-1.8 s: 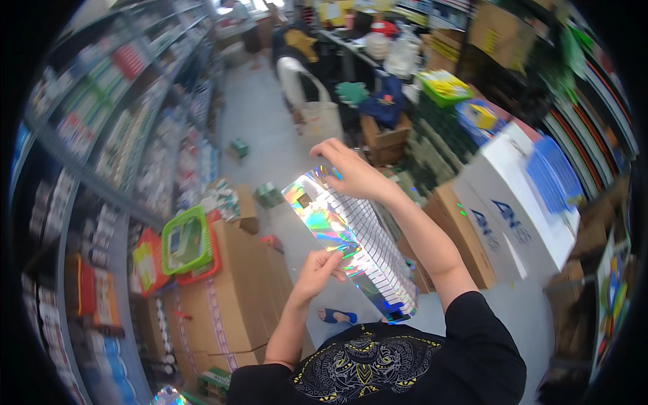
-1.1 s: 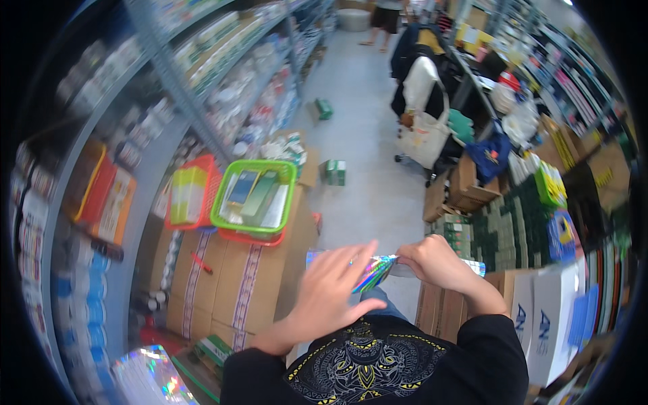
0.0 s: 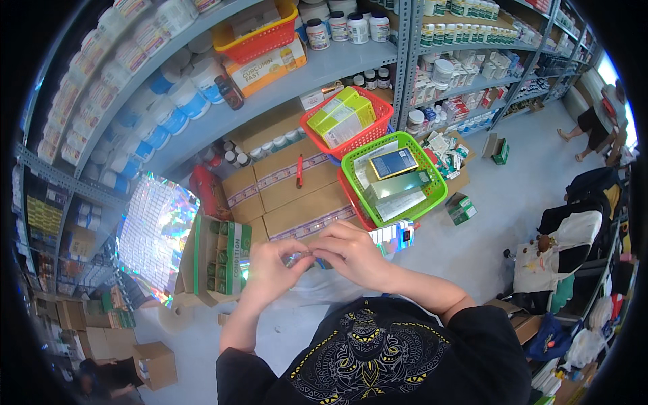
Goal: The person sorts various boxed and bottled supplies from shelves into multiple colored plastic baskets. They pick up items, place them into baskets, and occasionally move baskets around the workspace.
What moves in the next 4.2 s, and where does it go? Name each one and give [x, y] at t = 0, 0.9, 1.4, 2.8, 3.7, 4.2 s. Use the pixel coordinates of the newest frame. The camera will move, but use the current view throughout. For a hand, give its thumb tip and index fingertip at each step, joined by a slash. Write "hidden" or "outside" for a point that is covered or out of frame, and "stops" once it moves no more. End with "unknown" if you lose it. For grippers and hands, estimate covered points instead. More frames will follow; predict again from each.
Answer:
holographic sticker sheet: [349, 261] [259, 207] stops
green plastic basket: [394, 180] [394, 180] [393, 192] [388, 167] stops
dark blue box with gold edges: [393, 163] [393, 163] [385, 152] hidden [383, 171] [378, 154]
tall green box: [397, 187] [397, 187] [397, 187] [397, 187] [393, 204] [460, 132]
left hand: [310, 258]/[305, 252] [330, 176]/[333, 161] [379, 173]/[371, 144] [399, 177]/[406, 154] [374, 188]/[378, 162] [379, 175]/[363, 147]
right hand: [320, 255]/[312, 244] [456, 154]/[455, 151] [456, 171]/[451, 170] [406, 187]/[401, 177] [415, 200]/[407, 183] [463, 148]/[465, 136]

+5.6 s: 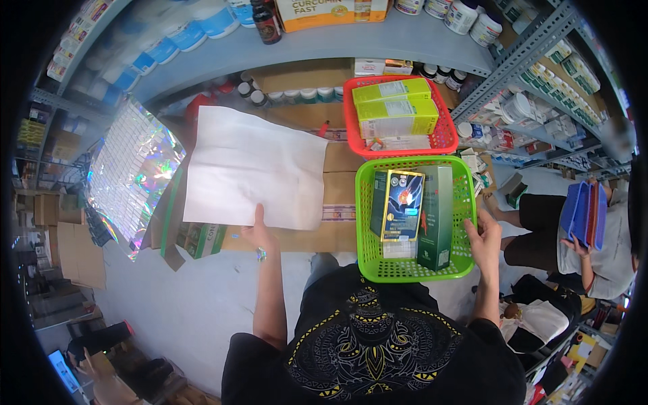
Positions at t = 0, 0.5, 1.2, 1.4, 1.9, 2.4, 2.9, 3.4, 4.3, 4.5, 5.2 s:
holographic sticker sheet: [257, 170] [201, 58] [230, 101] stops
green plastic basket: [415, 219] [284, 203] [281, 196] stops
red plastic basket: hidden [404, 208] [405, 208] [405, 207] [405, 207] [432, 230] [373, 215] stops
tall green box: hidden [401, 223] [401, 223] [401, 223] [383, 216] [312, 248] [285, 262] [287, 246] [317, 210] [329, 213] [357, 242]
yellow and blue box: hidden [410, 195] [410, 195] [404, 194] [417, 189] [417, 189] [417, 189] [384, 218] [372, 222] [369, 225] [429, 224]
left hand: [256, 205]/[247, 203] [159, 129]/[148, 92] [273, 164]/[275, 136] [350, 232]/[354, 204] [397, 234]/[384, 195] [309, 247]/[306, 211] [276, 257]/[284, 229] [259, 215]/[289, 210] [296, 185]/[338, 182] [309, 186]/[343, 185] [401, 222]/[415, 203]
right hand: [466, 222]/[468, 214] [332, 205]/[335, 195] [439, 206]/[435, 190] [416, 223]/[407, 195] [406, 221]/[410, 198] [431, 195]/[425, 180] [346, 224]/[331, 213] [407, 228]/[386, 195] [384, 225]/[349, 222] [379, 227]/[348, 224] [420, 218]/[435, 210]

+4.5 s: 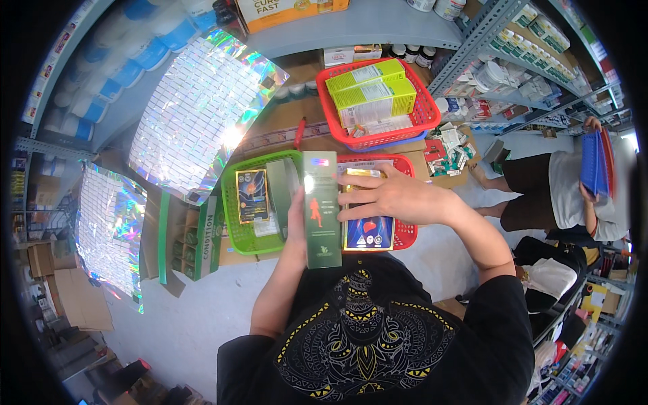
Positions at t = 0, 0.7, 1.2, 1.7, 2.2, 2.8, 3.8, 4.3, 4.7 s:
red plastic basket: [370, 202] [370, 202] [370, 202] [370, 202] [370, 202] [371, 199] [255, 208] [249, 207] [249, 207]
tall green box: [322, 210] [232, 211] stops
yellow and blue box: [368, 213] [428, 200] [378, 172] [374, 174] [363, 183] [267, 211] stops
red plastic basket: [377, 103] [377, 103] [377, 103] [377, 103] [377, 103] [377, 103] [377, 103] [397, 142] [406, 199]
left hand: [297, 185]/[331, 178] [399, 204]/[407, 183] [382, 190]/[363, 156] [369, 185]/[361, 166] [362, 187]/[347, 165] [377, 203]/[350, 175] [251, 231]/[223, 209] [324, 207]/[314, 171] [356, 207]/[349, 183]
right hand: [376, 213]/[344, 216] [415, 197]/[428, 186] [395, 201]/[388, 191] [354, 218]/[349, 211] [366, 165]/[370, 161] [408, 214]/[414, 197] [354, 170]/[354, 148] [432, 205]/[433, 203] [434, 234]/[433, 233]

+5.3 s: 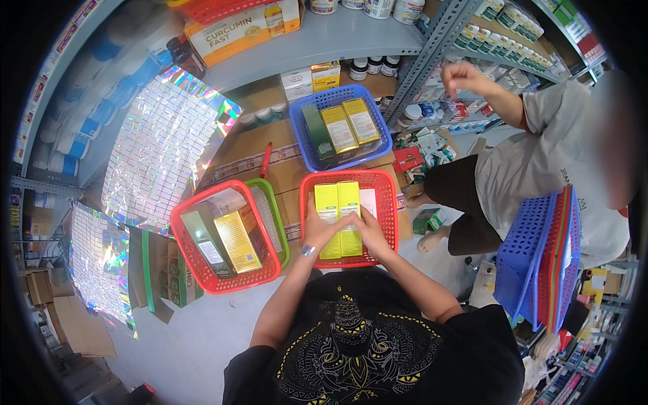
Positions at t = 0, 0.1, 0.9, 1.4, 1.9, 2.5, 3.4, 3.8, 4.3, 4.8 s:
lime Condition Stick box: [327, 218] [326, 218] [270, 241] [306, 242] [286, 265] [223, 244] [214, 241] [215, 233] [220, 229] [231, 221]
lime Condition Stick box: [350, 218] [349, 219] [361, 220] [362, 227] [330, 252] [270, 222] [259, 220] [259, 216] [264, 212] [277, 207]
small orange packet: [314, 156] [314, 156] [314, 156] [314, 156] [314, 156] [314, 156] [351, 207] [355, 201] [354, 201] [344, 227]
left hand: [348, 217]/[313, 190] [348, 218]/[313, 189] [237, 234]/[272, 210] [314, 239]/[288, 206] [276, 232]/[305, 218] [229, 218]/[268, 189] [213, 218]/[247, 188] [212, 213]/[250, 184] [218, 210]/[259, 183] [159, 210]/[173, 180]
right hand: [347, 216]/[350, 204] [348, 215]/[349, 205] [371, 224]/[364, 205] [373, 233]/[366, 213] [335, 253]/[333, 230] [384, 200]/[387, 191] [353, 215]/[347, 204] [366, 203]/[361, 196] [359, 205]/[357, 200] [355, 226]/[350, 225]

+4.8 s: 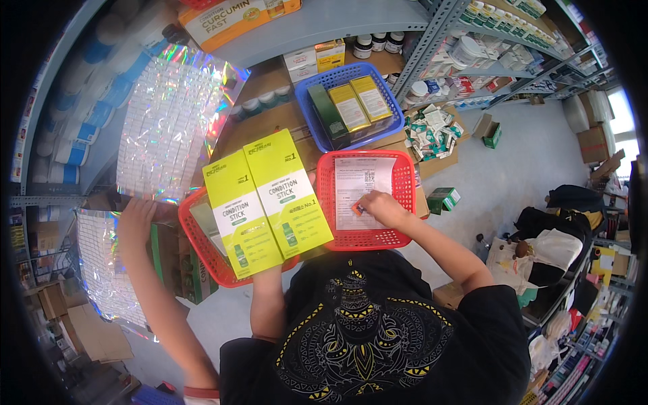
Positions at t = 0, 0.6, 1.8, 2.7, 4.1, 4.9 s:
lime Condition Stick box: [241, 214] [276, 214] [240, 216] [297, 200] [394, 286] [351, 229]
lime Condition Stick box: [288, 193] [323, 202] [286, 196] [363, 201] [416, 258] [395, 239]
left hand: [164, 212]/[176, 178] [156, 206]/[160, 193] [150, 66]/[144, 45] [255, 180]/[284, 161] [409, 283]/[420, 240] [343, 200]/[381, 198]
right hand: [368, 206]/[363, 205] [365, 197]/[365, 196] [412, 197]/[409, 189] [356, 187]/[352, 174] [341, 258]/[315, 253] [383, 171]/[383, 125]

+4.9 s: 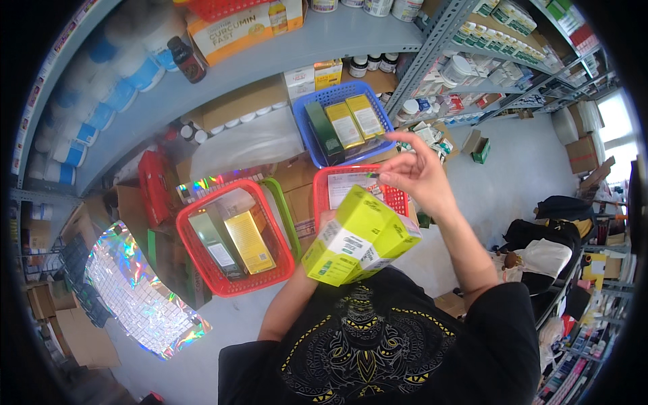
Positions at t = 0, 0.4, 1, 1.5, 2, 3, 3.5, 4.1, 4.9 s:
red plastic basket: [356, 197] [356, 197] [356, 197] [356, 197] [356, 197] [364, 211] [346, 219] [346, 219] hidden
lime Condition Stick box: [346, 239] [327, 227] [328, 238] [329, 237] [328, 231] [348, 212] [328, 223] [328, 223] hidden
lime Condition Stick box: [391, 243] [374, 251] [372, 254] [373, 256] [374, 233] [373, 226] [373, 226] [373, 226] hidden
blue plastic basket: [344, 125] [344, 125] [344, 125] [344, 125] [344, 125] [344, 125] [344, 125] [362, 118] [342, 220]
left hand: [340, 211]/[376, 211] [301, 209]/[337, 193] [292, 217]/[338, 200] [298, 215]/[335, 199] [298, 213]/[331, 200] [340, 209]/[340, 189] [313, 253]/[310, 239] [325, 232]/[319, 214] [347, 262]/[358, 200]
right hand: [381, 183]/[383, 141] [340, 202]/[348, 164] [330, 212]/[337, 174] [333, 206]/[345, 166] [368, 201]/[367, 201] [395, 209]/[407, 183] [388, 196]/[390, 184] [409, 133]/[410, 126] [382, 243]/[364, 201]

